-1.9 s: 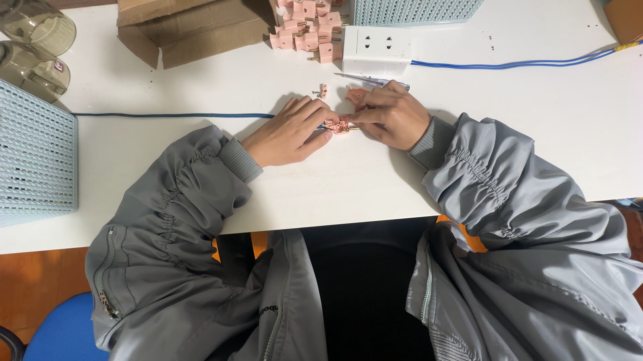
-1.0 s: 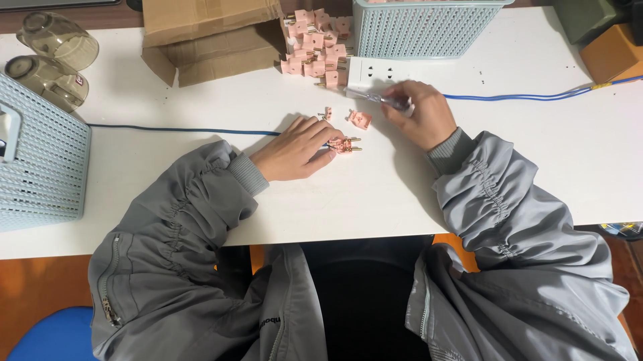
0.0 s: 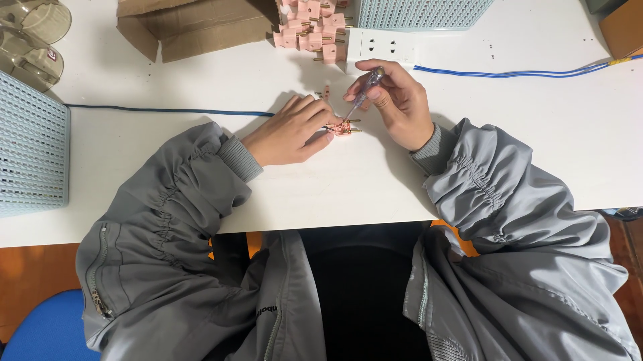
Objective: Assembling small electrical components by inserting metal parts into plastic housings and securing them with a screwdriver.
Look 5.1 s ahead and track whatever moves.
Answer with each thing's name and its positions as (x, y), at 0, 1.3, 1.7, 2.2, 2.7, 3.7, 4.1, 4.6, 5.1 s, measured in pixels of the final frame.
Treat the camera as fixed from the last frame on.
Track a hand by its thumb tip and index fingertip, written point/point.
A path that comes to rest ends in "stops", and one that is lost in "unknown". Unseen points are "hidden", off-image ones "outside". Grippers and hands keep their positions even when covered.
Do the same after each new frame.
clear-handled screwdriver: (364, 92) (353, 97) (352, 96) (350, 100) (350, 100) (359, 91) (364, 117) (364, 115) (374, 105)
right hand: (369, 88)/(359, 67) (355, 93)/(344, 65) (356, 94)/(355, 68) (355, 95)/(351, 71) (355, 95)/(350, 75) (358, 93)/(366, 69) (355, 120)/(360, 115) (356, 120)/(359, 113) (363, 111)/(362, 108)

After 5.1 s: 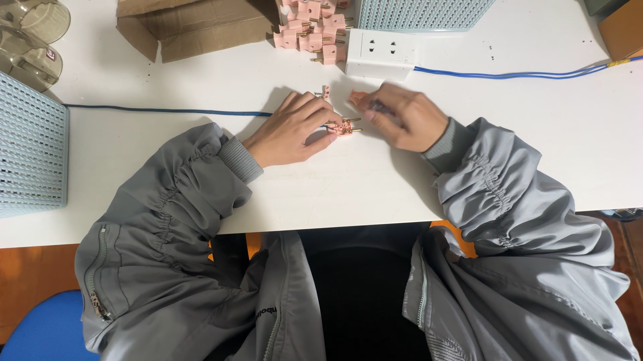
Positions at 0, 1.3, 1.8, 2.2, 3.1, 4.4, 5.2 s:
clear-handled screwdriver: (376, 106) (363, 81) stops
left hand: (334, 138)/(335, 126) (331, 134)/(333, 127) (330, 133)/(333, 127) (329, 134)/(335, 127) (340, 121)/(340, 127) (329, 124)/(330, 126) (329, 125)/(330, 124)
right hand: (364, 112)/(363, 109) (379, 86)/(383, 79) (355, 131)/(359, 123) (355, 127)/(358, 122) (352, 121)/(357, 116) (347, 127)/(352, 119) (347, 128)/(352, 121)

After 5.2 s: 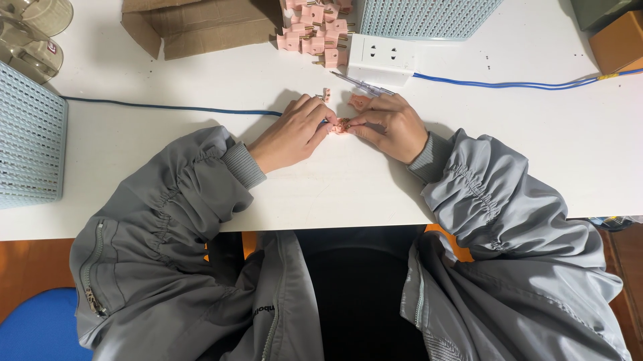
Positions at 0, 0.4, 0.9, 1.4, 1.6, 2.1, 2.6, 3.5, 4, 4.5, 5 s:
clear-handled screwdriver: (364, 85) (364, 85) (364, 85) (364, 85) (364, 85) (364, 85) (368, 87) (370, 87) (365, 101) (356, 108) (357, 106)
left hand: (330, 126)/(331, 125) (334, 135)/(336, 127) (331, 130)/(339, 127) (342, 131)/(341, 127) (342, 127)/(339, 126) (334, 131)/(333, 133) (331, 124)/(336, 127) (329, 127)/(341, 127) (329, 124)/(344, 128) (332, 132)/(338, 133) (334, 132)/(340, 133)
right hand: (348, 129)/(353, 123) (343, 129)/(345, 122) (350, 128)/(348, 123) (350, 130)/(350, 126) (351, 129)/(350, 127) (356, 134)/(356, 130) (384, 105)/(388, 88) (385, 78)/(369, 52) (378, 94)/(361, 71) (359, 105)/(350, 80) (357, 104)/(358, 78)

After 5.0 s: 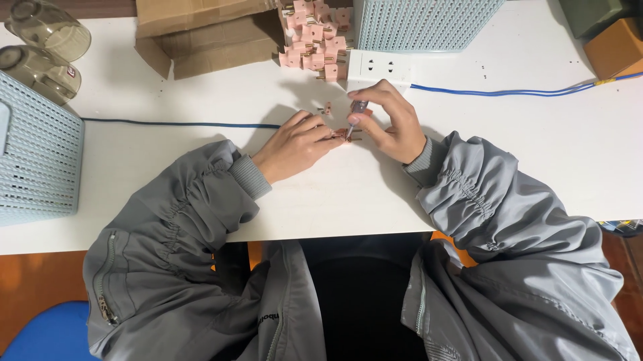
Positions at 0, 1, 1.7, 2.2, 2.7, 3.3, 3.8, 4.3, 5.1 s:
clear-handled screwdriver: (355, 117) (357, 119) (356, 120) (358, 120) (357, 120) (356, 120) (356, 120) (357, 117) (382, 98)
left hand: (334, 143)/(340, 144) (332, 141)/(337, 143) (333, 141)/(339, 143) (333, 141)/(337, 144) (334, 139)/(338, 142) (334, 140)/(333, 145) (335, 141)/(336, 143) (334, 142)/(332, 129) (334, 114)/(330, 104)
right hand: (355, 115)/(355, 92) (363, 113)/(350, 92) (354, 120)/(354, 99) (361, 114)/(350, 95) (353, 121)/(356, 97) (351, 123)/(350, 101) (350, 122)/(351, 98) (350, 120)/(353, 95) (380, 97)/(395, 72)

